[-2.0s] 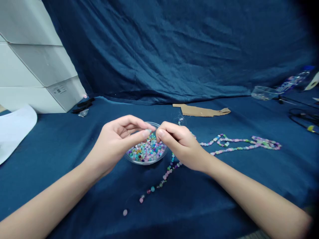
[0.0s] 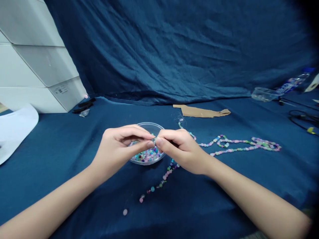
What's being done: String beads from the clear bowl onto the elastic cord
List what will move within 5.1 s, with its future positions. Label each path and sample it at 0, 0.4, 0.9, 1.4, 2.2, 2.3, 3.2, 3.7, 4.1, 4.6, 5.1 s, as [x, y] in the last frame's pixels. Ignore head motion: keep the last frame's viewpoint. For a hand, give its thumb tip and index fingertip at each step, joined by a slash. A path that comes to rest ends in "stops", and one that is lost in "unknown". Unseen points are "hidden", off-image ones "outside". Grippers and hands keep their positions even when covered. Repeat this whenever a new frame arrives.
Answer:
elastic cord strung with colorful beads: [206, 145] [207, 144] [223, 139] [223, 141] [208, 145] [208, 145] [207, 145] [208, 145] [210, 145] [217, 141] [214, 144]
small blue bead: hidden hidden hidden hidden [149, 141] [148, 141] [149, 140] [152, 138] [156, 140] [180, 147] hidden
left hand: [154, 145]/[153, 142] [155, 144]/[154, 136] [164, 131]/[164, 128] [158, 143]/[155, 143] [153, 146]/[151, 139] [153, 146]/[151, 138] [153, 144]/[152, 135] [154, 144]/[155, 133] [157, 145]/[155, 128] [158, 147]/[158, 146] [158, 149]/[155, 150]
right hand: [156, 145]/[165, 154] [157, 137]/[158, 149] [181, 116]/[178, 129] [175, 116]/[176, 130] [158, 146]/[161, 151] [157, 145]/[160, 150] [158, 140]/[160, 145] [156, 142]/[158, 144] [159, 145]/[158, 151] [178, 112]/[178, 126] [164, 124]/[167, 137]

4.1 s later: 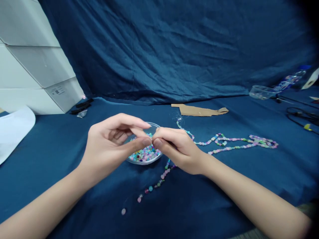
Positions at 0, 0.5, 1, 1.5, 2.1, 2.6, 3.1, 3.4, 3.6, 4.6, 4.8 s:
elastic cord strung with colorful beads: [204, 143] [211, 139] [209, 143] [209, 142] [204, 145] stops
small blue bead: [152, 139] [175, 146] hidden hidden hidden hidden hidden hidden hidden hidden hidden
left hand: [151, 145]/[149, 127] [155, 147]/[155, 146] [155, 148]/[153, 150] [158, 146]/[158, 144] [148, 148]/[146, 144] [148, 153]/[153, 145] [147, 152]/[150, 144] stops
right hand: [154, 145]/[154, 151] [173, 111]/[173, 126] [159, 124]/[163, 137] [159, 125]/[162, 137] [154, 139]/[163, 148] [156, 146]/[159, 153] [154, 147]/[153, 152] [153, 149]/[153, 155] stops

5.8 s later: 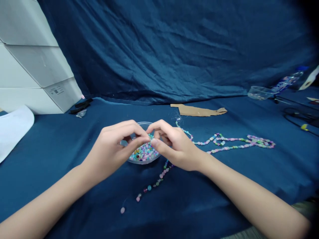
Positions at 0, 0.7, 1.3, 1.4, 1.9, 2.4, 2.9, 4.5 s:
elastic cord strung with colorful beads: [203, 143] [214, 139] [211, 141] [210, 141] [211, 141] [199, 144] [199, 144] [210, 139]
small aqua bead: [150, 139] [174, 146] [174, 146] [174, 146] [174, 146] hidden hidden hidden
small translucent bead: hidden hidden hidden hidden [155, 134] [145, 140] [146, 140] hidden
left hand: [149, 140]/[146, 143] [157, 146]/[158, 145] [151, 144]/[153, 146] [150, 144]/[153, 147] [160, 137]/[160, 134] [147, 143]/[143, 132] [148, 145]/[143, 132] unknown
right hand: [150, 145]/[147, 136] [176, 105]/[176, 115] [168, 110]/[169, 120] [167, 110]/[168, 121] [167, 111]/[169, 122] [158, 136]/[159, 143] [157, 140]/[156, 146] [174, 112]/[176, 126]

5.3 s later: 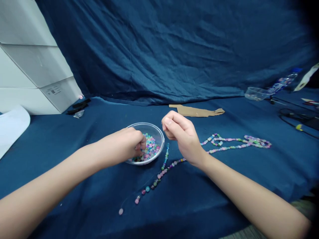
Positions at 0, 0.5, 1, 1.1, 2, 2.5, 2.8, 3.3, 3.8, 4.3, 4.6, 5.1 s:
left hand: [139, 151]/[139, 153] [155, 144]/[154, 140] [153, 147]/[151, 138] [152, 149]/[151, 140] [151, 147]/[148, 143] [151, 147]/[145, 149] [152, 148]/[147, 150] [152, 141]/[150, 139] [149, 140]/[148, 136] [146, 147]/[144, 151] [152, 145]/[153, 139] [153, 145]/[155, 137]
right hand: [164, 119]/[167, 132] [157, 126]/[160, 136] [155, 137]/[157, 143] [156, 136]/[157, 143] [152, 143]/[152, 148] [150, 141]/[148, 143] [150, 137]/[153, 144] [150, 137]/[154, 141] [153, 131]/[154, 134] [156, 127]/[158, 132] [155, 134]/[158, 138] [159, 134]/[161, 138]

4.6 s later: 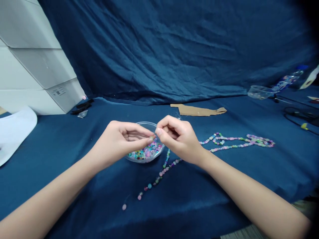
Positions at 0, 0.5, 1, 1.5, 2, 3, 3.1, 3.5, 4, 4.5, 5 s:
elastic cord strung with colorful beads: [203, 143] [202, 141] [201, 142] [202, 141] [201, 142] [200, 143] [200, 143] [200, 143] [207, 140] [210, 140] [204, 142]
small light green bead: [152, 137] [151, 138] [150, 138] [150, 138] [150, 137] [150, 138] [150, 137] [149, 138] [167, 144] [167, 144] hidden
left hand: [153, 143]/[154, 137] [154, 143]/[155, 135] [153, 142]/[154, 134] [153, 143]/[153, 134] [153, 141]/[154, 132] [153, 142]/[154, 133] [153, 142]/[153, 131] [150, 140]/[147, 124] [150, 141]/[151, 138] [148, 142]/[147, 145] [149, 138]/[148, 131]
right hand: [156, 132]/[159, 136] [159, 132]/[162, 136] [157, 134]/[160, 137] [160, 129]/[162, 133] [158, 132]/[161, 136] [155, 136]/[158, 139] [155, 135]/[158, 138] [151, 143]/[153, 146] [169, 115]/[167, 124] [165, 114]/[164, 124] [157, 127]/[157, 133]

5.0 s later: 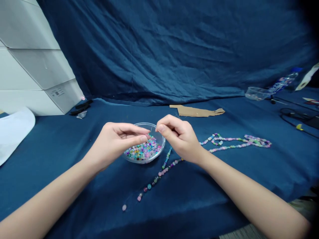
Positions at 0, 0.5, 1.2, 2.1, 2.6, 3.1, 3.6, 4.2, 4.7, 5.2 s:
elastic cord strung with colorful beads: [204, 143] [199, 143] [199, 144] [204, 142] [211, 140] [208, 141] [207, 142] [200, 143] stops
small pink bead: [148, 136] [148, 139] [148, 139] [153, 133] [179, 144] [179, 144] [179, 144] hidden hidden hidden
left hand: [150, 139]/[149, 131] [151, 142]/[149, 136] [149, 142]/[149, 135] [154, 131]/[152, 117] [144, 139]/[144, 141] [147, 138]/[145, 142] [145, 141]/[146, 144] [152, 142]/[152, 135] [151, 144]/[151, 137] [150, 145]/[151, 138]
right hand: [158, 128]/[158, 134] [157, 134]/[154, 138] [155, 135]/[153, 139] [156, 135]/[155, 141] [177, 107]/[175, 122] [168, 114]/[168, 127] [167, 116]/[167, 129] [159, 129]/[160, 138] [157, 137]/[157, 143] [156, 138]/[157, 143]

